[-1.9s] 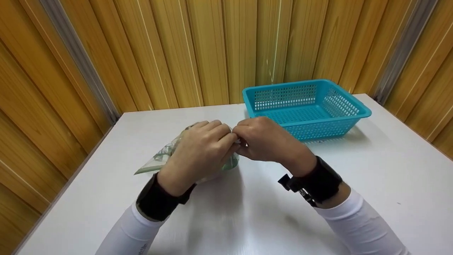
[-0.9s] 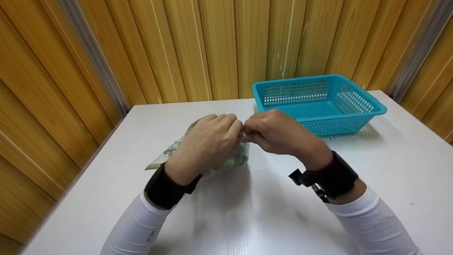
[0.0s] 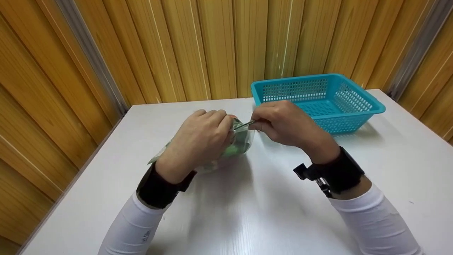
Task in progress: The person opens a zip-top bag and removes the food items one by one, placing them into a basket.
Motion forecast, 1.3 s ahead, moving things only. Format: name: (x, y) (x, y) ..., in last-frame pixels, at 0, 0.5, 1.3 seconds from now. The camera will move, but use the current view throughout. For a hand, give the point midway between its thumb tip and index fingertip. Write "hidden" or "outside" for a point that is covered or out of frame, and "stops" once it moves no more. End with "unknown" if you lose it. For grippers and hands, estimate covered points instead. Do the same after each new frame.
left hand: (231, 129) (226, 130) (220, 131)
right hand: (255, 131) (259, 123) (264, 114)

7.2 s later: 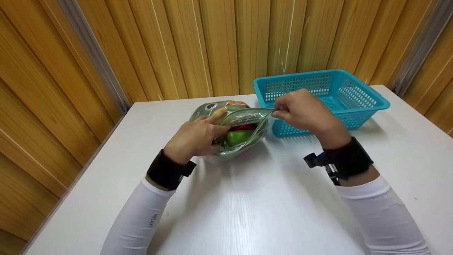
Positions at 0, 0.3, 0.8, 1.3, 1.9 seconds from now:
left hand: (229, 143) (222, 147) (220, 138) (227, 136) (231, 130)
right hand: (278, 118) (282, 123) (285, 125) (285, 125) (274, 125)

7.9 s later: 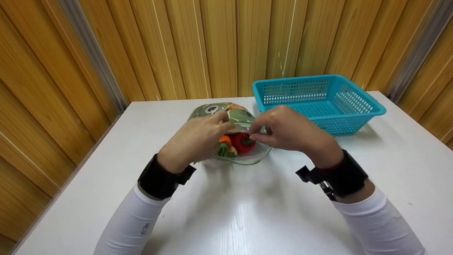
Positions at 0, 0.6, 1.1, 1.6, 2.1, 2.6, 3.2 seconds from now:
orange carrot with green top: (225, 141) (225, 141) (224, 139) (227, 140) (233, 137) (241, 132) (249, 129)
right hand: (254, 141) (233, 157) (232, 151) (241, 144) (248, 130) (262, 117) (274, 110)

